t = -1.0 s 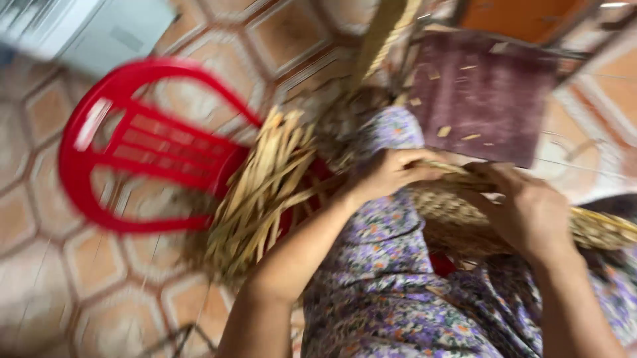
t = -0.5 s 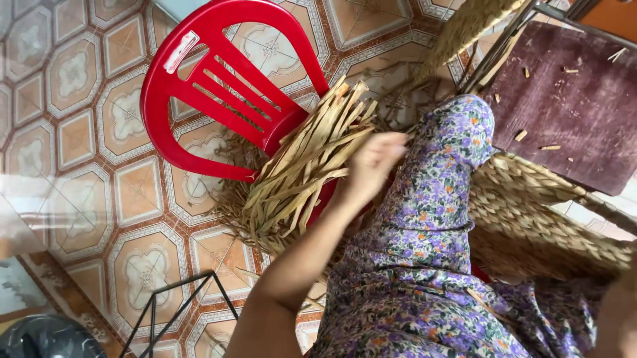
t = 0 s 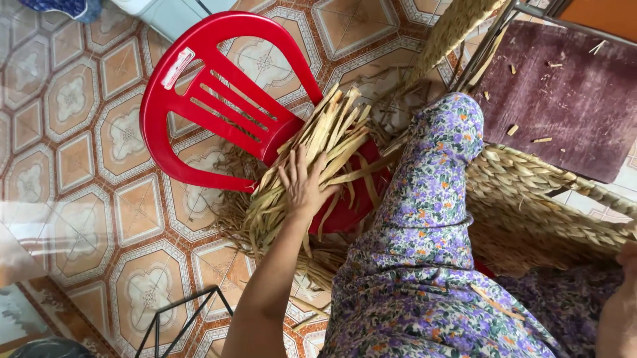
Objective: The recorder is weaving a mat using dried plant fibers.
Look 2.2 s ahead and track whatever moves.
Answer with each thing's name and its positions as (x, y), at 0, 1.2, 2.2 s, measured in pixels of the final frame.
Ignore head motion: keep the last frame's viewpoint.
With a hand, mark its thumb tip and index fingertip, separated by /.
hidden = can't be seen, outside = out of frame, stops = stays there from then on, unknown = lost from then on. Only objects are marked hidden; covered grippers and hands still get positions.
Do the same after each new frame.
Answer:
left hand: (336, 180)/(320, 149) (320, 125)/(324, 127) (325, 134)/(324, 132)
right hand: (635, 275)/(616, 268) (622, 259)/(608, 257) (613, 256)/(602, 257)

